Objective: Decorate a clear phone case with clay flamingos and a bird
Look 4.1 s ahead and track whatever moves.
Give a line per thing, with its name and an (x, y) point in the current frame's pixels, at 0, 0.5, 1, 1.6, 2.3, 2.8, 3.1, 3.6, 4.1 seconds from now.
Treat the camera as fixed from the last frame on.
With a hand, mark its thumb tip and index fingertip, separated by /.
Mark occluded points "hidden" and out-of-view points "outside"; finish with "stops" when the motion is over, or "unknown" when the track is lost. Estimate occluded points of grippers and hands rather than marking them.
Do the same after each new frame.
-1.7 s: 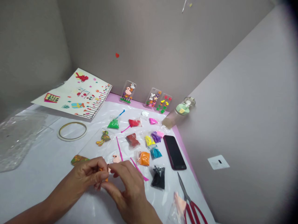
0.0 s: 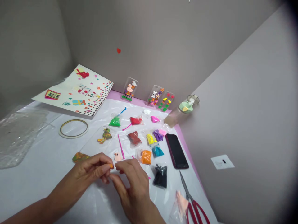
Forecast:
small orange clay piece: (112, 167) (114, 168) (112, 171) (111, 174) (109, 160) hidden hidden hidden (106, 162)
left hand: (111, 164)/(111, 173) (110, 170)/(113, 163) (107, 173)/(114, 171) (107, 175)/(114, 178) (110, 161)/(114, 158) (111, 160)/(111, 164) (110, 156)/(103, 171) (110, 160)/(107, 169) (110, 160)/(114, 163)
right hand: (112, 175)/(111, 169) (116, 171)/(111, 170) (112, 174)/(109, 176) (112, 176)/(110, 179) (117, 170)/(115, 163) (122, 162)/(118, 162) (122, 161)/(119, 165) (124, 160)/(120, 167) (125, 158)/(122, 158)

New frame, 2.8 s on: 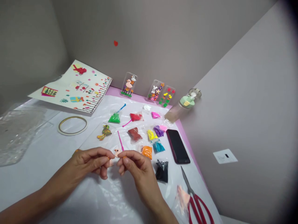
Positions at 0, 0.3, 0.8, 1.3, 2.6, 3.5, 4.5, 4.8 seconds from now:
small orange clay piece: hidden hidden hidden hidden (134, 151) hidden (123, 158) (123, 159)
left hand: (110, 156)/(111, 160) (109, 152)/(102, 167) (109, 156)/(107, 165) (110, 156)/(114, 159) (102, 147)/(101, 152) (110, 165)/(100, 183) (111, 160)/(109, 163) (109, 160)/(106, 166)
right hand: (121, 157)/(118, 158) (121, 157)/(118, 161) (124, 156)/(119, 163) (125, 154)/(122, 154) (129, 152)/(130, 150) (123, 157)/(125, 158) (118, 162)/(120, 157) (123, 156)/(121, 164)

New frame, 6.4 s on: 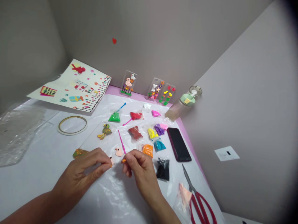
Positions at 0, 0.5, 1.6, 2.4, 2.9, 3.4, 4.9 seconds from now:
pale pink clay flamingo: (112, 161) (112, 161) (112, 161) (110, 161) (109, 164) (117, 156) (117, 158)
small orange clay piece: (109, 163) (108, 162) (101, 151) (104, 154) (101, 154) (110, 158) (111, 160)
small orange clay piece: (124, 161) (119, 160) hidden (109, 177) stops
left hand: (110, 163)/(110, 171) (110, 162)/(110, 165) (102, 153)/(104, 154) (104, 153)/(105, 156) (104, 155)/(106, 154) (109, 158)/(111, 160) (109, 162)/(111, 164)
right hand: (123, 151)/(122, 166) (118, 158)/(117, 161) (109, 176)/(106, 168) (111, 166)/(113, 164) (106, 169)/(108, 166) (113, 162)/(118, 156) (112, 163)/(114, 158)

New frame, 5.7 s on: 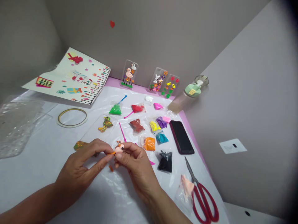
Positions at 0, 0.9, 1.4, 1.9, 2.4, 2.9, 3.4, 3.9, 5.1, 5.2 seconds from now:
pale pink clay flamingo: (119, 150) (131, 141) (126, 144) (121, 148) (119, 149) (119, 149) (118, 150) (121, 148) (112, 152) (111, 151)
small orange clay piece: (113, 153) (125, 144) (120, 142) (114, 146) (112, 147) (112, 148) (112, 149) (114, 146) hidden hidden
small orange clay piece: (111, 168) (112, 169) (111, 156) (112, 153) (114, 154) (114, 153) (114, 153) (113, 152) (107, 159) (106, 158)
left hand: (111, 155)/(113, 155) (109, 168)/(111, 173) (111, 156)/(112, 156) (109, 154)/(112, 155) (109, 154)/(113, 154) (109, 153)/(112, 154) (109, 155)/(113, 154) (108, 153)/(111, 152) (109, 149)/(108, 147) (106, 146)/(106, 146)
right hand: (112, 157)/(117, 151) (128, 143)/(130, 141) (122, 145)/(123, 147) (116, 150)/(116, 151) (113, 153)/(115, 152) (113, 154)/(115, 152) (113, 155)/(115, 154) (116, 150)/(117, 152) (107, 163)/(112, 153) (112, 160)/(113, 156)

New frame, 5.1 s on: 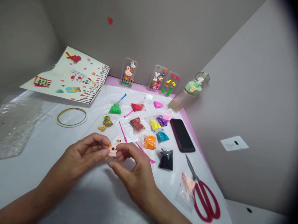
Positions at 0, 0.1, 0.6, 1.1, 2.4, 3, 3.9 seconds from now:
pale pink clay flamingo: (112, 151) (111, 150) (111, 151) (116, 151) (122, 147) stops
small orange clay piece: (107, 158) (106, 157) (108, 157) (110, 156) (118, 156) stops
left hand: (109, 148)/(108, 146) (106, 145)/(106, 145) (105, 144)/(107, 144) (109, 149)/(109, 146) (113, 158)/(111, 149) (112, 152)/(107, 166) (112, 153)/(109, 162)
right hand: (107, 162)/(112, 152) (112, 158)/(113, 155) (117, 156)/(112, 155) (108, 155)/(114, 156) (119, 150)/(121, 154) (117, 154)/(120, 156) (119, 153)/(121, 155)

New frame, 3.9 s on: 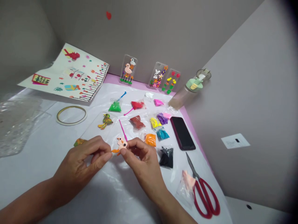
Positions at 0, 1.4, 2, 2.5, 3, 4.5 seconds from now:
pale pink clay flamingo: (122, 147) (120, 149) (120, 150) (119, 150) (119, 149) (91, 168)
small orange clay piece: (115, 151) (113, 152) (112, 152) (112, 152) (114, 153) (84, 179)
small orange clay piece: (116, 154) hidden (115, 157) (115, 157) (114, 157) (88, 180)
left hand: (112, 151)/(109, 160) (117, 153)/(114, 161) (116, 156)/(115, 164) (115, 156)/(113, 165) (112, 150)/(111, 157) (76, 127)/(81, 128)
right hand: (119, 150)/(121, 153) (118, 152)/(119, 154) (117, 151)/(118, 155) (117, 153)/(118, 155) (117, 152)/(118, 154) (86, 172)/(88, 170)

